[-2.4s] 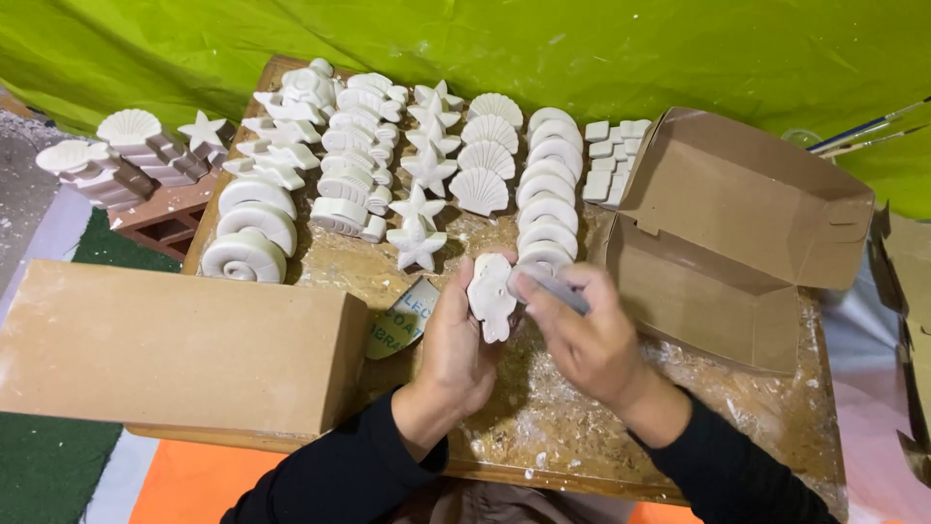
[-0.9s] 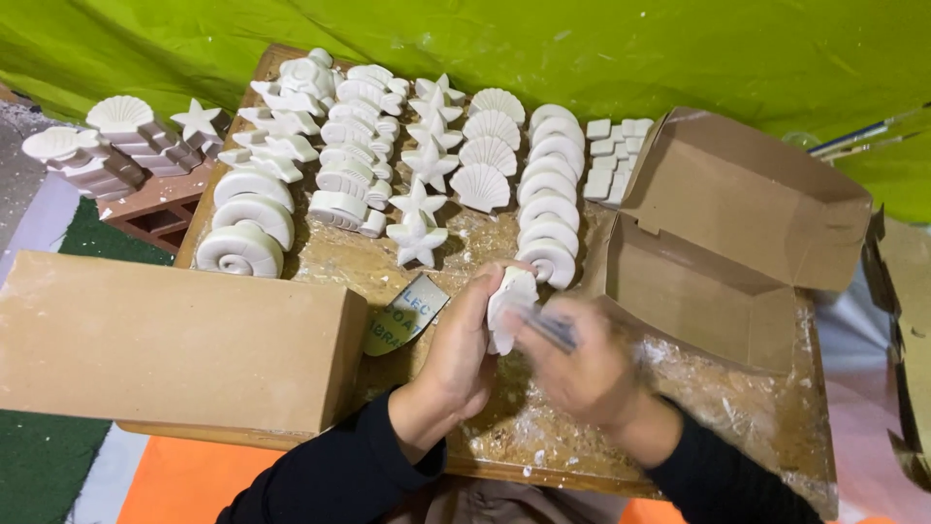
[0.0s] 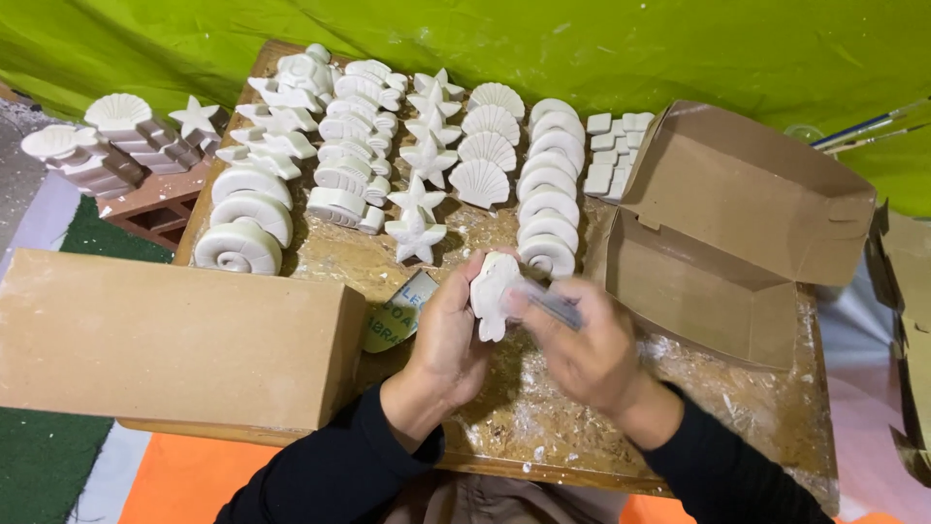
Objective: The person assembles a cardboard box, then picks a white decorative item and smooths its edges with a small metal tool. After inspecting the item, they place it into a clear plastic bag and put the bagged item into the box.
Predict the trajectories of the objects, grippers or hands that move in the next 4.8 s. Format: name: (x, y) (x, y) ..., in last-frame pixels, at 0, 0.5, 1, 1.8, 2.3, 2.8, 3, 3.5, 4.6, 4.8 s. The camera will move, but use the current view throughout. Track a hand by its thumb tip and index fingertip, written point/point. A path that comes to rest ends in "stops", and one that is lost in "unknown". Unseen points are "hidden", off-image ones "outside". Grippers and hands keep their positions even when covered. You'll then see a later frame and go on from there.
white plaster fish figure: (493, 294) (490, 292) (487, 290) (518, 312) (507, 295) (513, 303) (512, 295) (506, 297) stops
folded piece of sandpaper: (547, 303) (536, 330) (526, 338) (552, 324) (570, 288) (545, 271) (527, 300) (518, 319) (529, 325) (536, 315)
left hand: (475, 255)/(510, 254) (469, 255)/(498, 264) (465, 253)/(491, 271) (505, 265)/(548, 273) (486, 253)/(532, 254) (496, 260)/(532, 264) (484, 255)/(535, 270) (488, 262)/(523, 269) stops
right hand: (528, 323)/(519, 295) (522, 345)/(499, 318) (515, 351)/(499, 326) (553, 317)/(538, 294) (574, 296)/(566, 265) (547, 314)/(539, 281) (528, 345)/(515, 318) (529, 352)/(512, 320) (537, 354)/(515, 320) (539, 351)/(520, 314)

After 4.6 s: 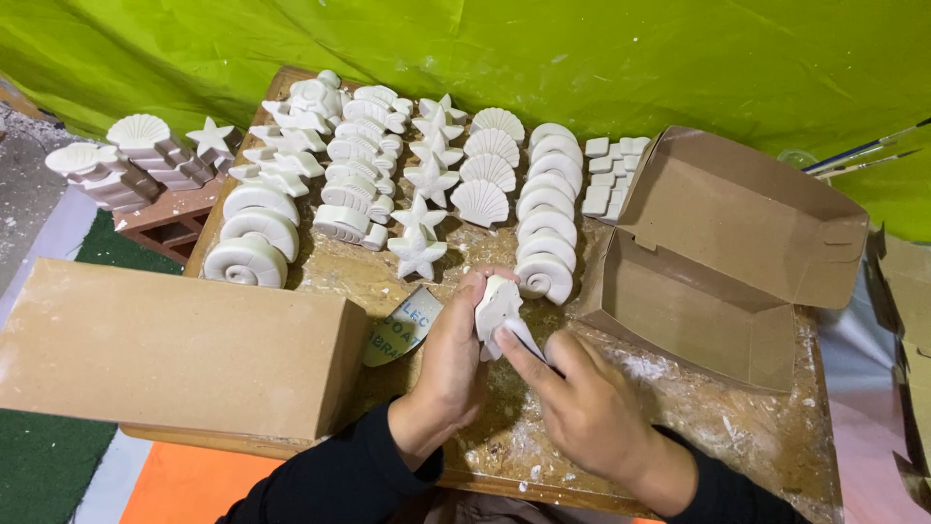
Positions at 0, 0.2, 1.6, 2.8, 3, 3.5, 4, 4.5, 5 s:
folded piece of sandpaper: (524, 339) (531, 329) (530, 325) (539, 305) (527, 322) (512, 344) (530, 315) (541, 301) (513, 340)
left hand: (480, 277)/(515, 285) (482, 279)/(514, 284) (486, 278)/(520, 286) (500, 283)/(537, 290) (487, 275)/(529, 290) (477, 274)/(514, 279) (490, 280)/(524, 289) (496, 281)/(534, 285) (492, 285)/(532, 286)
right hand: (532, 368)/(510, 333) (534, 365)/(515, 328) (535, 358)/(516, 328) (547, 341)/(528, 306) (549, 356)/(520, 331) (528, 379)/(500, 344) (531, 353)/(519, 319) (546, 341)/(522, 314) (524, 373)/(495, 352)

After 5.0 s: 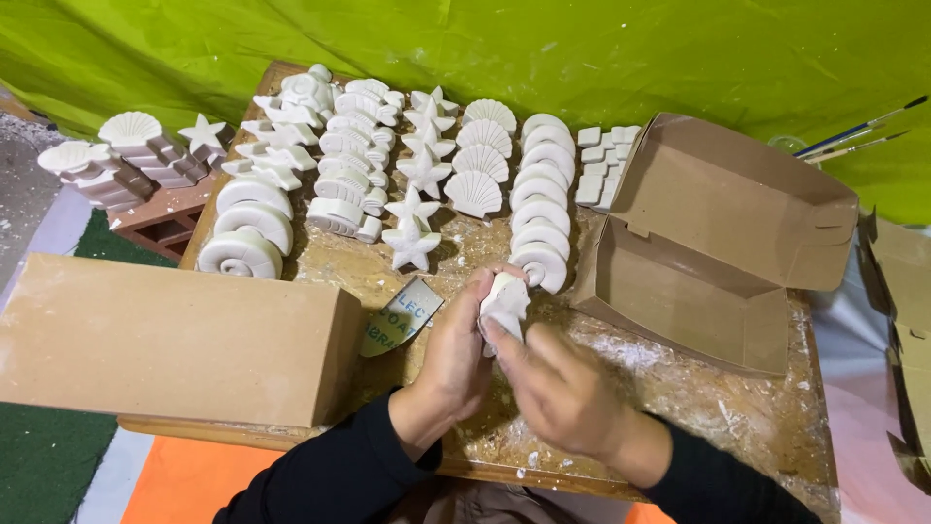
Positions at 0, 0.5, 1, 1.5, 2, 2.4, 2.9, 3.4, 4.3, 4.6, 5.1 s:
white plaster fish figure: (503, 307) (500, 309) (500, 314) (495, 308) (498, 302) (501, 312) (504, 309) (507, 312) (485, 296) (495, 300) (496, 306)
folded piece of sandpaper: (505, 327) (541, 284) (534, 288) (526, 309) (498, 332) (521, 304) (502, 335) (559, 278) (503, 333) (499, 338) (520, 317)
left hand: (483, 274)/(524, 274) (478, 270)/(517, 273) (491, 274)/(520, 282) (483, 268)/(514, 276) (477, 271)/(515, 274) (486, 275)/(520, 275) (491, 275)/(524, 284) (489, 271)/(525, 280) (466, 258)/(497, 265) (481, 263)/(512, 271) (487, 265)/(518, 281)
right hand: (516, 360)/(488, 339) (552, 321)/(528, 292) (539, 325)/(524, 293) (516, 351)/(510, 318) (516, 355)/(485, 334) (520, 339)/(496, 325) (502, 367)/(487, 333) (545, 314)/(546, 282) (523, 366)/(494, 340) (515, 365)/(479, 337) (533, 340)/(502, 318)

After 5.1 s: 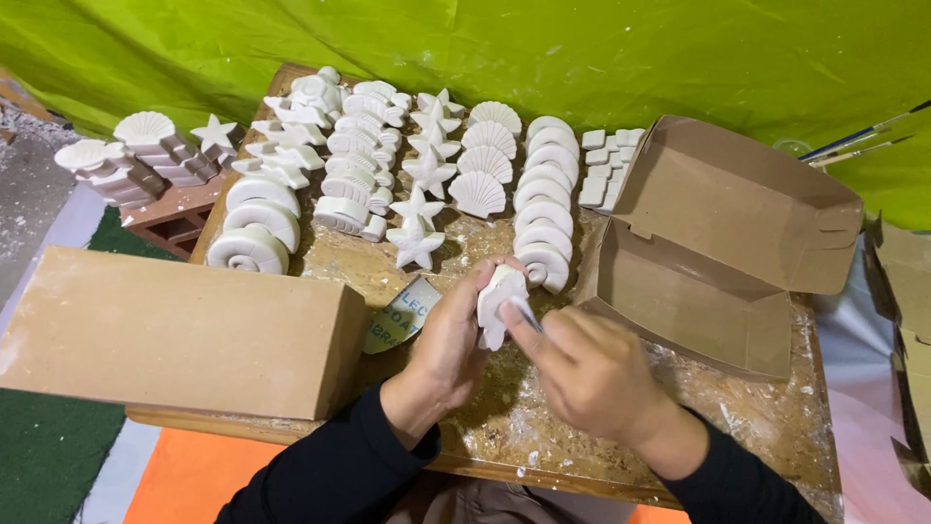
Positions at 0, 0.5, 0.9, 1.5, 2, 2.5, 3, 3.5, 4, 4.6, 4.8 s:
white plaster fish figure: (500, 303) (505, 307) (480, 288) (478, 287) (482, 289) (514, 290) (534, 314) (520, 297) (517, 285) (552, 297) (554, 292)
folded piece of sandpaper: (524, 313) (531, 310) (531, 302) (539, 370) (545, 381) stops
left hand: (492, 263)/(522, 279) (496, 267)/(527, 280) (465, 250)/(498, 259) (444, 242)/(492, 266) (459, 245)/(510, 262) (500, 249)/(541, 256) (521, 288)/(535, 271) (512, 279)/(516, 261) (508, 267)/(506, 252) (534, 293)/(545, 272) (532, 284)/(545, 276)
right hand: (537, 338)/(506, 315) (553, 331)/(512, 314) (550, 325)/(530, 288) (526, 347)/(529, 327) (533, 403)/(504, 334) (505, 333)/(522, 270) (540, 366)/(552, 333) (557, 316)/(534, 281) (546, 306)/(535, 282) (591, 289)/(580, 269) (602, 269)/(588, 247)

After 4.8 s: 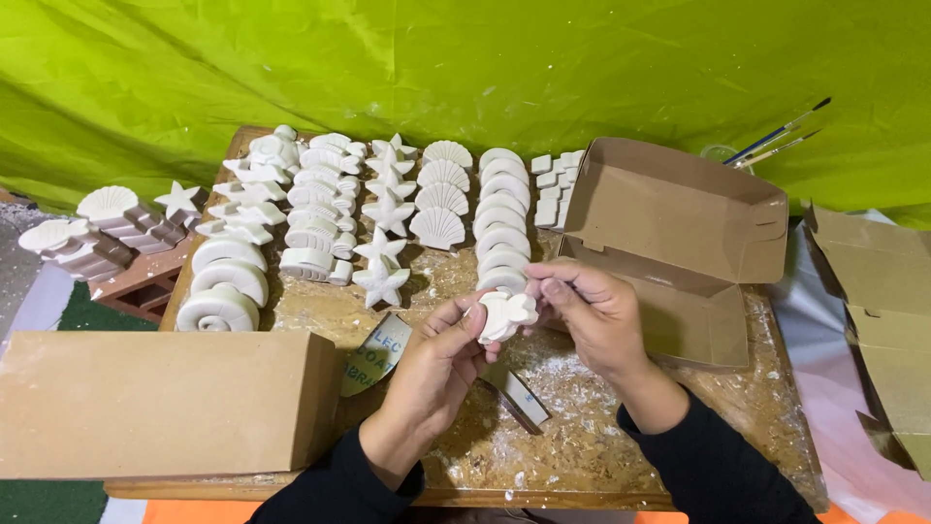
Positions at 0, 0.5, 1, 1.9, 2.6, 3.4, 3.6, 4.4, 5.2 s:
white plaster fish figure: (505, 314) (508, 316) (505, 318) (513, 325) (521, 334) (512, 320) (497, 327) (494, 336) (498, 338)
left hand: (483, 309)/(496, 300) (494, 321)/(502, 314) (496, 321)/(510, 287) (515, 343)/(511, 301) (507, 344)/(508, 316) (500, 356)/(487, 279) (503, 344)/(498, 300) (491, 343)/(493, 293) (495, 355)/(506, 329)
right hand: (545, 287)/(531, 268) (520, 317)/(520, 280) (542, 295)/(530, 276) (539, 327)/(528, 296) (551, 347)/(525, 312) (539, 344)/(538, 303) (520, 350)/(523, 320) (516, 337)/(507, 317) (525, 345)/(531, 322)

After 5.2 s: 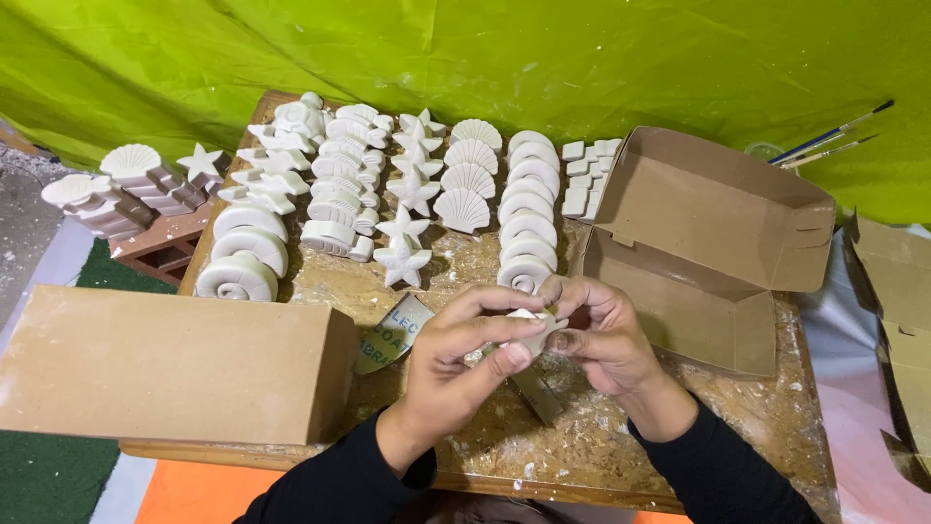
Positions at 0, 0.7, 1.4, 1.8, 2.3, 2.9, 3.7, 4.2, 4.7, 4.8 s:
white plaster fish figure: (527, 332) (510, 354) (530, 337) (530, 332) (534, 319) (550, 333) (551, 330) (536, 308) stops
left hand: (526, 350)/(540, 325) (503, 302)/(517, 287) (501, 323)/(517, 304) (498, 316)/(533, 299) (501, 308)/(523, 283) (531, 327)/(545, 312) (528, 331)/(545, 305) (517, 317)/(528, 290) (518, 323)/(518, 288) (515, 322)/(517, 287)
right hand: (552, 340)/(560, 317) (532, 355)/(548, 332) (550, 360)/(557, 359) (547, 352)/(558, 352) (546, 340)/(558, 310) (620, 310)/(592, 284) (621, 296)/(594, 299) (551, 338)/(567, 269) (553, 333)/(552, 318) (561, 324)/(549, 323)

